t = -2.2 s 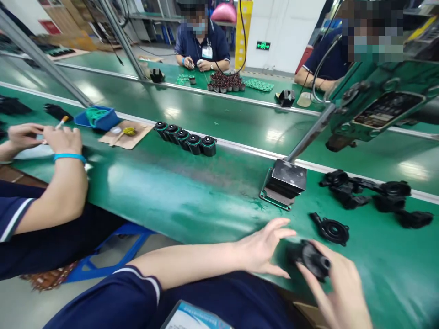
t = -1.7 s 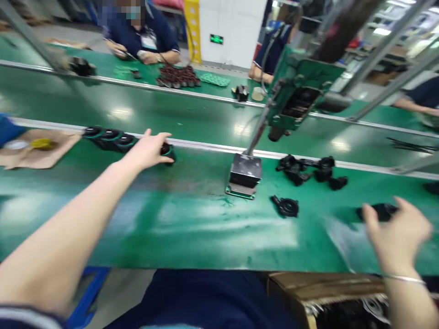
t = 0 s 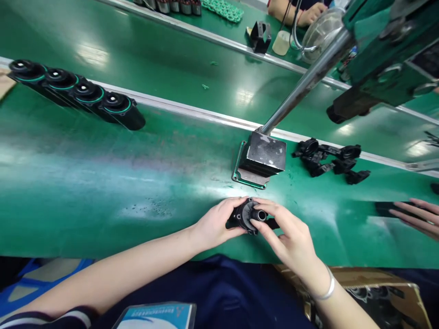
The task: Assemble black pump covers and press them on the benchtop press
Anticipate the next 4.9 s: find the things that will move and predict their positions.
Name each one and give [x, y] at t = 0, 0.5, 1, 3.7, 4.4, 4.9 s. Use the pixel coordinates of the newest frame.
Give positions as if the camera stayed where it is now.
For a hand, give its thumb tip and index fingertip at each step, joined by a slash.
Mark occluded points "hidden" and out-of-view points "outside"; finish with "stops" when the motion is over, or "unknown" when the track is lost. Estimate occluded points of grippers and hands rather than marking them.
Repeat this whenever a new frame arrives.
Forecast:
black pump housing with green seal: [237, 218] [236, 216] [236, 217] [315, 250] [413, 210] [416, 213]
black pump cover: [255, 217] [253, 217] [253, 217] [303, 232] [422, 207] hidden
black pump cover: [356, 176] [356, 176] [356, 176] [356, 176] [356, 176] [352, 187]
left hand: [247, 230]/[249, 200] [246, 230]/[249, 199] [246, 230]/[249, 199] [278, 231]/[293, 214] [264, 171]/[288, 144] [278, 185]/[289, 134]
right hand: [258, 225]/[257, 211] [256, 228]/[254, 212] [255, 227]/[253, 212] [290, 242]/[289, 226] [425, 202]/[435, 199] [350, 181]/[348, 188]

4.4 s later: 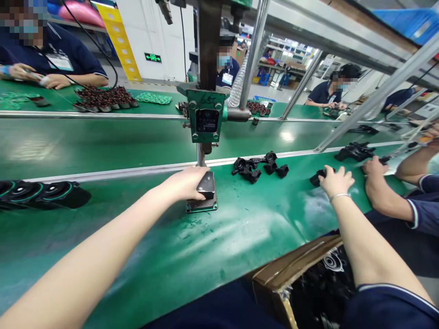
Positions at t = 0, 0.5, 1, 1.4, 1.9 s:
black pump housing with green seal: [317, 179] [311, 181] [302, 183] [292, 186] [292, 186]
black pump cover: [324, 175] hidden hidden hidden [274, 187]
black pump housing with green seal: [65, 195] [65, 195] [66, 200] [175, 242] [192, 243]
black pump cover: [282, 171] [280, 180] [255, 215] [232, 231] [208, 229]
left hand: [201, 196]/[210, 171] [211, 202]/[204, 165] [66, 207]/[74, 180] [183, 256]/[173, 217] [200, 257]/[188, 228]
right hand: [317, 171]/[323, 167] [274, 176]/[279, 181] [259, 222]/[263, 214] [228, 238]/[234, 230] [205, 230]/[213, 223]

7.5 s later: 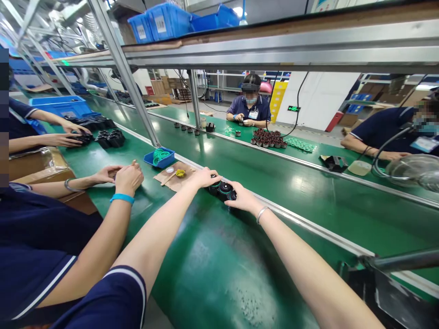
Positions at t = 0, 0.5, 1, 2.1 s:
black pump housing with green seal: [228, 192] [289, 283] [302, 298] outside
black pump housing with green seal: [221, 188] [270, 267] stops
black pump housing with green seal: [214, 186] [255, 253] stops
black pump housing with green seal: [209, 182] [221, 204] [238, 236] [238, 236]
left hand: [220, 177]/[218, 173] [262, 241]/[249, 227] [309, 320]/[335, 311] outside
right hand: [226, 203]/[226, 183] [278, 308]/[273, 250] outside outside

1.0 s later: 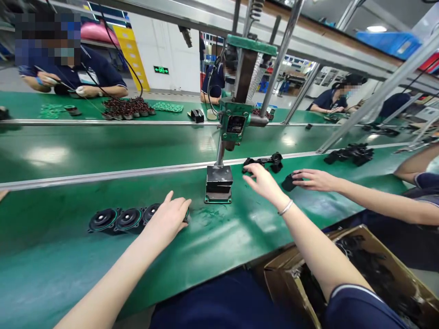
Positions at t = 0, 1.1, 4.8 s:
black pump housing with green seal: [184, 215] [221, 221] [225, 205]
black pump cover: [248, 167] [252, 222] [245, 196]
left hand: [185, 222]/[195, 205] [227, 236]/[217, 213] [238, 207]/[233, 187]
right hand: [244, 178]/[242, 169] [251, 220]/[247, 212] [242, 220]/[239, 204]

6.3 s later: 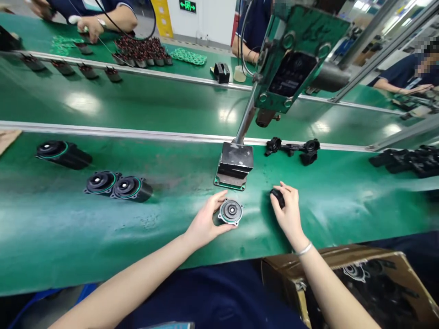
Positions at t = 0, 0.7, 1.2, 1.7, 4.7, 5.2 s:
black pump housing with green seal: [230, 212] [229, 214] [218, 215] [214, 215] [262, 162] [201, 292]
black pump cover: [277, 196] [263, 227] [236, 211] [230, 212] [252, 143] [248, 228]
left hand: [235, 228]/[225, 193] [235, 230]/[227, 199] [234, 229]/[230, 202] [234, 229]/[229, 202] [251, 161]/[248, 134] [252, 227]/[254, 200]
right hand: [272, 197]/[275, 188] [265, 230]/[262, 218] [236, 217]/[243, 205] [231, 220]/[236, 209] unknown

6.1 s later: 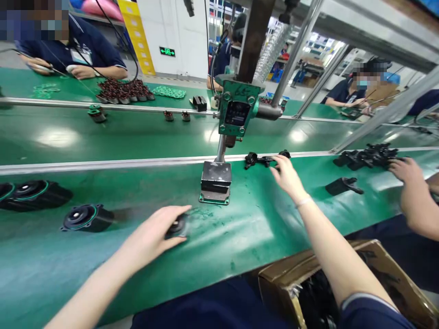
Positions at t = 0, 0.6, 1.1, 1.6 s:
black pump housing with green seal: [176, 225] [215, 228] [220, 233] [219, 234]
black pump cover: [252, 159] [258, 199] [243, 206] [235, 218]
left hand: [184, 234]/[187, 208] [221, 243]/[209, 209] [223, 248]/[212, 215] [223, 248]/[217, 220]
right hand: [273, 170]/[276, 160] [258, 194]/[255, 188] [237, 206]/[241, 202] [236, 220]/[237, 212]

